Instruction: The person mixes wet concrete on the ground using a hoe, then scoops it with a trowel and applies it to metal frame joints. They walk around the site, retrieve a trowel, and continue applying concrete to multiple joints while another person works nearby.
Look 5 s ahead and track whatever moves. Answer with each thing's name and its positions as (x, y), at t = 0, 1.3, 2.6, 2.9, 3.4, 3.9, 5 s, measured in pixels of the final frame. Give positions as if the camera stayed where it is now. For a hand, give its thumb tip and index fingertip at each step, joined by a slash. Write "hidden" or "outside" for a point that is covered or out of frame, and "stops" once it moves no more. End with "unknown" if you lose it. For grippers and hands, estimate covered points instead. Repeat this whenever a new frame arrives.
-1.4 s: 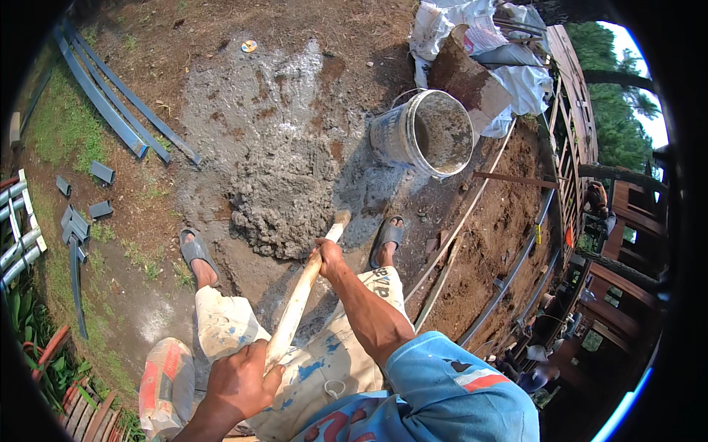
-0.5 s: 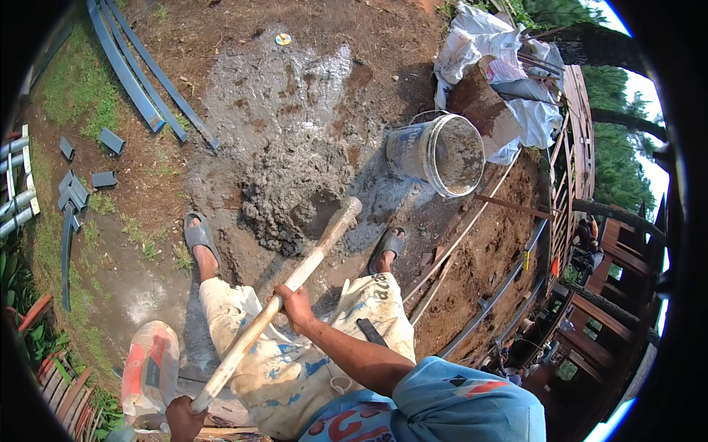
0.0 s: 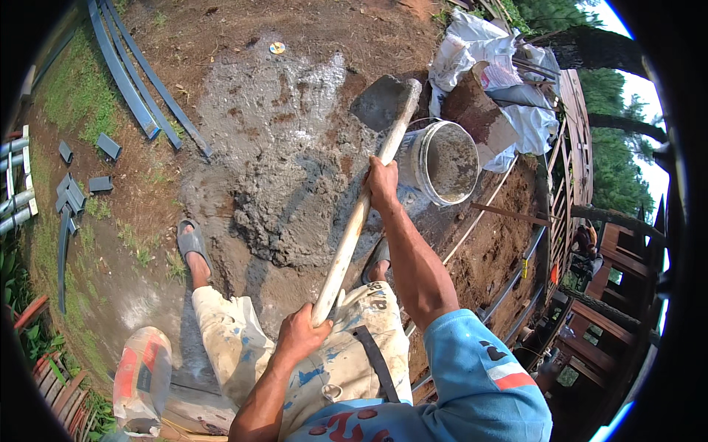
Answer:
hoe with wooden handle: (368, 193) (354, 203) (297, 274) (347, 204) (324, 215) (317, 225) (332, 237)
left hand: (329, 325)/(313, 318) (345, 336)/(330, 333) (276, 408)/(260, 405) (322, 338)/(310, 333) (327, 375)/(313, 372) (313, 371)/(299, 365) (326, 396)/(311, 389)
right hand: (371, 158)/(375, 164) (348, 174)/(352, 185) (288, 255)/(293, 260) (346, 167)/(352, 172) (311, 220)/(320, 220) (311, 222)/(318, 227) (321, 237)/(335, 239)

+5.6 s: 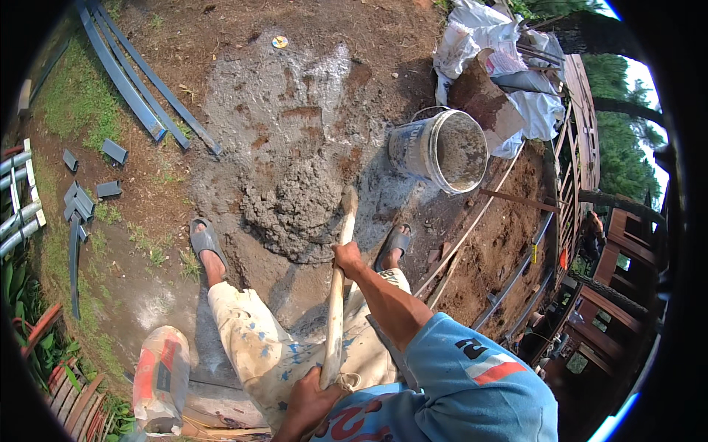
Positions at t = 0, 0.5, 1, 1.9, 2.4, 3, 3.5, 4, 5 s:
hoe with wooden handle: (341, 260) (297, 295) (335, 240) (323, 297) (311, 307) (357, 206) (333, 261) (355, 269) (454, 277)
left hand: (338, 390)/(328, 382) (159, 350)/(158, 345) (322, 388)/(302, 385) (249, 412)/(244, 395) (168, 371)/(165, 367) (347, 336)/(337, 334) (345, 373)/(335, 375) (397, 385)/(361, 348) (583, 278)/(586, 249)
right hand: (335, 248)/(341, 252) (265, 296)/(263, 299) (324, 235)/(330, 235) (324, 276)/(323, 281) (274, 313)/(269, 315) (352, 178)/(359, 183) (321, 238)/(329, 240) (327, 228)/(323, 230) (469, 269)/(463, 267)

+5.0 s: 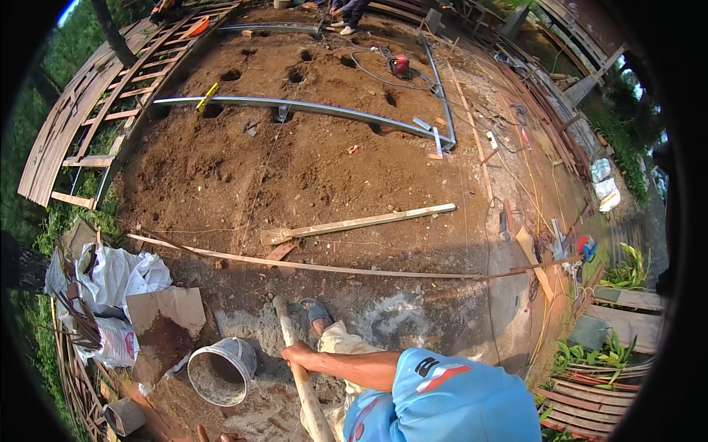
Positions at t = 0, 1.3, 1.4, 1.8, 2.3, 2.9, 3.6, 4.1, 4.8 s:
hoe with wooden handle: (299, 370) (397, 278) (409, 283) (451, 270) (459, 185) (459, 124) (442, 124) (437, 128) (451, 150)
left hand: (223, 437)/(199, 427) (253, 149)/(253, 138) (251, 138)/(250, 135) (273, 59)/(270, 59) (452, 55)/(456, 56) (501, 69)/(504, 83) (432, 72)/(433, 75) (417, 77)/(420, 78) (457, 103)/(454, 111)
right hand: (282, 354)/(285, 355) (411, 289)/(409, 289) (418, 294)/(415, 293) (448, 282)/(449, 275) (464, 201)/(464, 194) (468, 147)/(467, 146) (441, 119)/(435, 122) (443, 114)/(440, 118) (456, 170)/(454, 172)

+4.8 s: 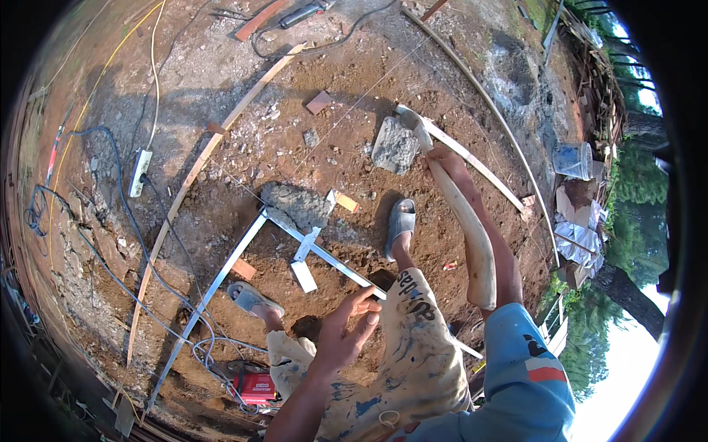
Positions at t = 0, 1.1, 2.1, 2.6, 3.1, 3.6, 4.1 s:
hoe with wooden handle: (454, 197) (449, 167) stops
try square with orange handle: (317, 227) (376, 207) (345, 179) stops
short rectangular metal tube: (303, 276) (303, 276) (305, 270) (290, 247) (291, 201) (287, 203) (281, 208)
left hand: (370, 316)/(363, 292) (369, 271)/(370, 270) (250, 294)/(252, 291) (231, 267)/(231, 263) (253, 221)/(252, 216) stops
right hand: (429, 155)/(422, 153) (369, 237)/(368, 242) (303, 279)/(319, 267) (298, 249)/(315, 233) (299, 206)/(308, 194) (297, 200)/(309, 183) (294, 201)/(301, 196)

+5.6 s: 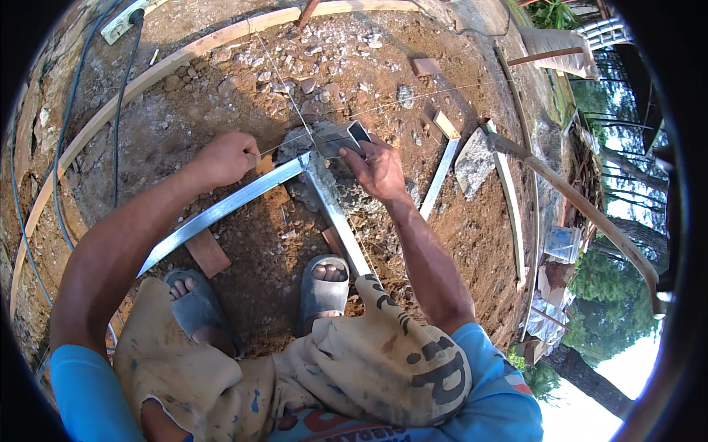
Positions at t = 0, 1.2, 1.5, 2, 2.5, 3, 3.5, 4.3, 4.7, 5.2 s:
short rectangular metal tube: (342, 140) (406, 191) (366, 157) (374, 150) (325, 138) (349, 158) (374, 168) (390, 216) (365, 164) (341, 149)
left hand: (255, 158)/(251, 159) (251, 166)/(245, 166) (251, 167)/(246, 168) (251, 168)/(246, 170) (249, 163)/(245, 166) (252, 167)/(247, 168) (252, 169)/(248, 172) (249, 169)/(244, 173) (253, 166)/(247, 168) (254, 165)/(250, 167)
right hand: (355, 153)/(359, 151) (413, 203)/(409, 207) (377, 169)/(380, 170) (372, 156)/(374, 156) (340, 149)/(342, 146) (361, 163)/(366, 169) (371, 168)/(371, 180) (398, 220)/(394, 223) (370, 172)/(370, 173) (349, 161)/(351, 157)

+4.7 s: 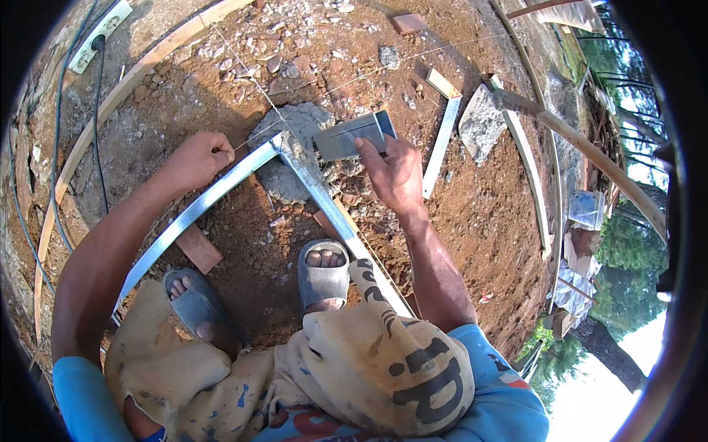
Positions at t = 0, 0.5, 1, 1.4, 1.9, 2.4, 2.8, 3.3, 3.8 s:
short rectangular metal tube: (353, 136) (323, 124) (336, 116) (348, 125) (331, 148) (279, 198) (274, 189) (443, 202) (442, 206)
left hand: (230, 157)/(226, 159) (230, 156)/(227, 158) (229, 157)/(226, 160) (228, 158)/(226, 161) (229, 158)/(226, 161) (232, 158)/(229, 161) (232, 160)/(234, 159) (209, 162)/(209, 151) (158, 209)/(159, 203)
right hand: (355, 144)/(357, 145) (329, 136)/(332, 131) (337, 126)/(343, 123) (342, 138)/(351, 144) (330, 158)/(340, 162) (290, 226)/(293, 224) (283, 213)/(285, 210) (462, 206)/(462, 207) (447, 236)/(452, 231)

